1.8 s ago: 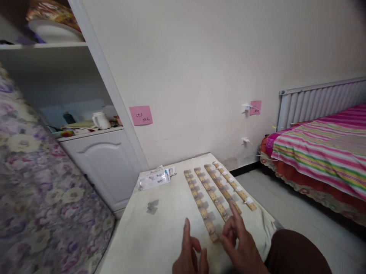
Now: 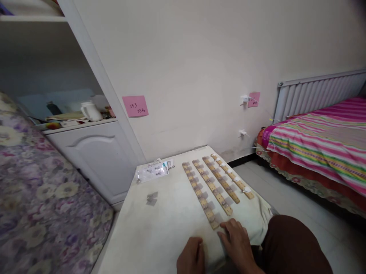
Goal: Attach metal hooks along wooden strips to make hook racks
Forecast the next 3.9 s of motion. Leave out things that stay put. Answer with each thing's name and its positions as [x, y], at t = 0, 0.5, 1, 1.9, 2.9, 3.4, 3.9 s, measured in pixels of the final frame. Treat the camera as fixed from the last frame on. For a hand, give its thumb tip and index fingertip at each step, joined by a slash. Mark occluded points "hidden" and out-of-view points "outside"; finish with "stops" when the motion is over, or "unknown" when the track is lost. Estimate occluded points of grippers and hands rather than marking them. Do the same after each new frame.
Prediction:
left hand: [200, 245]/[203, 245] [204, 238]/[206, 231] [211, 225]/[206, 212] [211, 221]/[198, 206] [211, 220]/[197, 205] [214, 218]/[195, 199] [215, 216]/[197, 197]
right hand: [222, 232]/[221, 229] [217, 228]/[221, 226] [216, 225]/[219, 226] [210, 226]/[213, 223] [210, 224]/[213, 225] [208, 224]/[211, 224] [210, 224]/[213, 222]

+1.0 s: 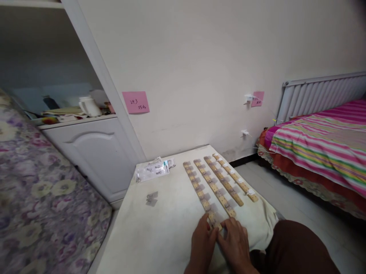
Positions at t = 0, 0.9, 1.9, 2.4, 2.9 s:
left hand: [214, 229]/[209, 215] [215, 224]/[200, 208] [214, 223]/[199, 207] [218, 221]/[198, 201] [219, 219]/[199, 198]
right hand: [220, 229]/[223, 230] [213, 230]/[216, 227] [213, 228]/[216, 228] [212, 228]/[214, 228] [214, 228]/[217, 226]

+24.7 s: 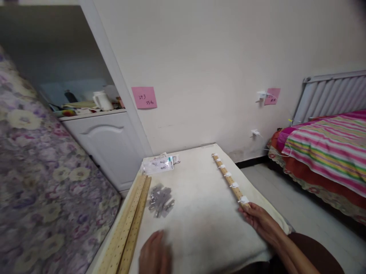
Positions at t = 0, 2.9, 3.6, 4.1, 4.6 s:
darker wooden strip with holes: [136, 225] [124, 235] [113, 242] stops
light wooden strip with holes: [232, 184] hidden hidden hidden [127, 236]
left hand: [170, 246]/[169, 232] [142, 229]/[149, 215] [151, 222]/[156, 211] [158, 251]/[160, 237] [125, 265]/[126, 240]

